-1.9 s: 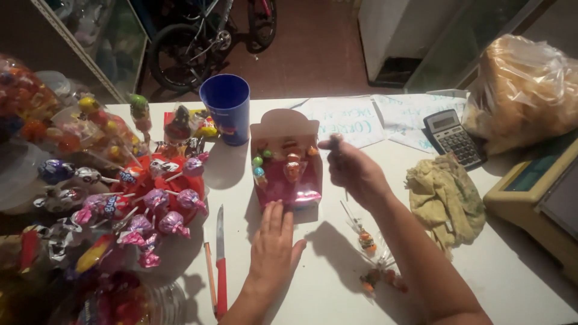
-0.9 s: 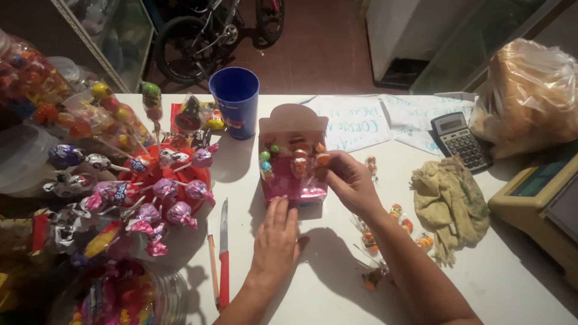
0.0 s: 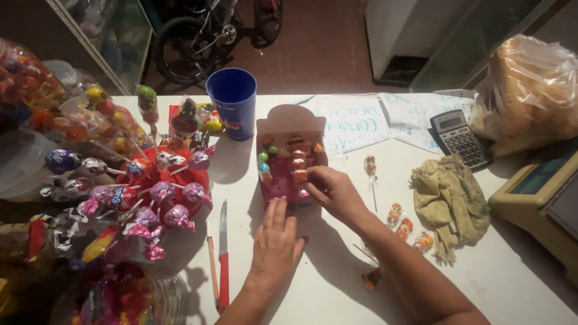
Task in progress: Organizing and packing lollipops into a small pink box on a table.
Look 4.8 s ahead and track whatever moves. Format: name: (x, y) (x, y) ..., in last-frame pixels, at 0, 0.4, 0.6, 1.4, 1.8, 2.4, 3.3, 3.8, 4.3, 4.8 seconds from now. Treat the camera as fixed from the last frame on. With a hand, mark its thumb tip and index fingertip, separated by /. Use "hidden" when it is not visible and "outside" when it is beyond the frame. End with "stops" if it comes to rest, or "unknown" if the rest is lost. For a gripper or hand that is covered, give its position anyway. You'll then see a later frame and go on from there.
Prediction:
wrapped orange-topped lollipop: (369, 238) (369, 238) (369, 238) (373, 220) (369, 206) (389, 198) (394, 190) (345, 156) (333, 151) (329, 150)
right hand: (308, 186)/(304, 178) (364, 190)/(360, 181) (388, 201)/(385, 196) (372, 228)/(376, 228) (370, 209)/(365, 210) (381, 204)/(383, 191) (389, 193)/(386, 184) (343, 164)/(349, 153) (335, 158)/(337, 150) (332, 157)/(333, 151)

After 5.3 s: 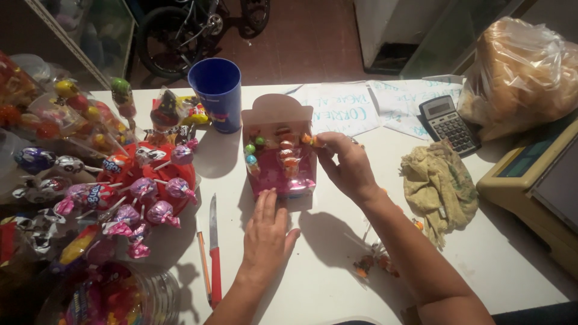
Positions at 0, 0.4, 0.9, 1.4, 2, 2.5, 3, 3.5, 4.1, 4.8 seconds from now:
wrapped orange-topped lollipop: (363, 154) (363, 154) (363, 154) (363, 154) (357, 158) (368, 151) (369, 152) (338, 152) (321, 156) (308, 150)
right hand: (319, 147)/(319, 141) (312, 146)/(312, 138) (306, 146)/(309, 140) (366, 150)/(365, 142) (361, 166)/(368, 142) (361, 162)/(358, 140) (357, 165)/(360, 137) (329, 162)/(331, 140) (318, 165)/(311, 146) (306, 157)/(317, 131)

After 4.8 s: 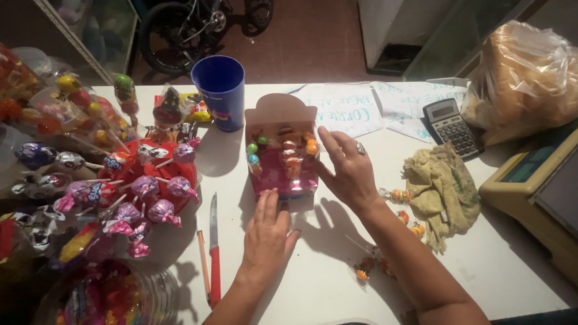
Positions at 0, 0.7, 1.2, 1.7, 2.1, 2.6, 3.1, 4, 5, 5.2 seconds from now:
wrapped orange-topped lollipop: (401, 196) (401, 196) (405, 195) (408, 194) (399, 183) (386, 188) (348, 159) (334, 160) (315, 156) (316, 158)
right hand: (310, 157)/(322, 131) (309, 151)/(311, 140) (354, 160)/(354, 138) (405, 205)/(403, 192) (396, 192)/(392, 187) (382, 197)/(378, 188) (349, 172)/(347, 151) (338, 167)/(334, 151) (318, 165)/(311, 152) (332, 172)/(329, 144)

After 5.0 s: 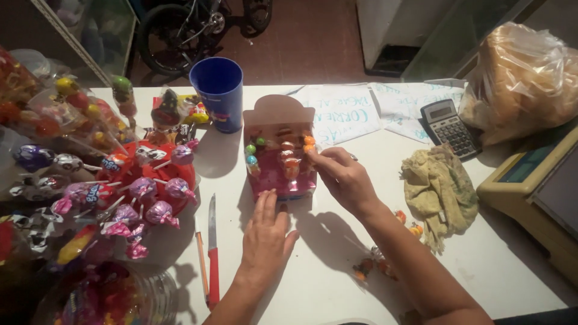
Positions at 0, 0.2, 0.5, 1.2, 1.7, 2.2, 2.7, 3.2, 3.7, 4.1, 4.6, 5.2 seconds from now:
wrapped orange-red candy lollipop: (400, 217) (400, 217) (400, 217) (390, 217) (386, 222) (388, 206) (364, 182) (310, 173) (271, 155) (264, 147) (260, 145) (267, 144)
left hand: (296, 230)/(283, 226) (296, 231)/(283, 225) (296, 233)/(282, 224) (298, 232)/(283, 226) (295, 232)/(282, 225) (296, 230)/(281, 227) (296, 231)/(281, 227) (297, 230)/(287, 213) (298, 228)/(283, 226) (300, 235)/(283, 221) (299, 235)/(282, 222) (295, 232)/(282, 214)
right hand: (317, 167)/(310, 154) (331, 174)/(327, 146) (395, 190)/(392, 180) (388, 225)/(392, 214) (385, 232)/(381, 228) (398, 214)/(397, 206) (378, 187)/(374, 173) (315, 177)/(310, 166) (270, 151)/(269, 144) (257, 143)/(256, 136) (254, 142)/(253, 142) (263, 144)/(256, 138)

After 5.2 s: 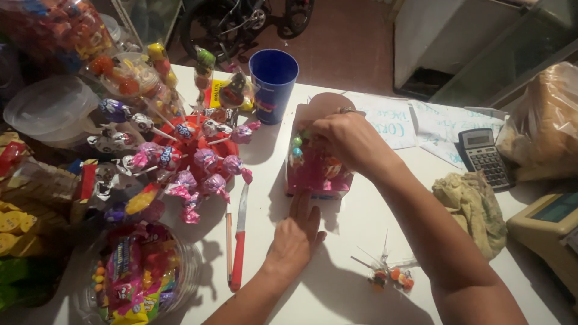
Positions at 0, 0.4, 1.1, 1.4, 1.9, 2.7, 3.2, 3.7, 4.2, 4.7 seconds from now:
wrapped orange-topped lollipop: hidden hidden hidden hidden (435, 257) (426, 206) (402, 207) (403, 198) (383, 185) (365, 173)
left hand: (322, 232)/(311, 211) (322, 234)/(314, 206) (322, 233)/(309, 220) (325, 234)/(316, 219) stops
right hand: (312, 139)/(307, 132) (321, 140)/(309, 130) (355, 154)/(350, 148) (424, 238)/(422, 228) (439, 266)/(430, 251) (430, 214)/(429, 197) (404, 214)/(403, 204) (406, 203)/(407, 193) (390, 191)/(388, 181) (368, 180)/(371, 169)

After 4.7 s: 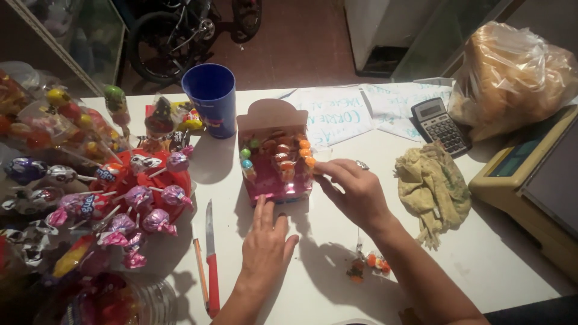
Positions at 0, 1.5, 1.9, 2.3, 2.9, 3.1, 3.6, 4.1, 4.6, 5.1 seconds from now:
wrapped orange-red candy lollipop: (378, 264) (379, 261) (377, 239) (335, 192) (266, 165) (264, 164) (266, 165) (269, 165) (277, 167) (277, 167)
right hand: (317, 177)/(316, 167) (382, 266)/(382, 261) (386, 245)/(382, 235) (345, 200)/(349, 182) (269, 167)/(266, 155) (267, 166)/(265, 154) (268, 167)/(263, 160) (269, 160)/(268, 164) (299, 161)/(291, 149) (380, 245)/(369, 231)

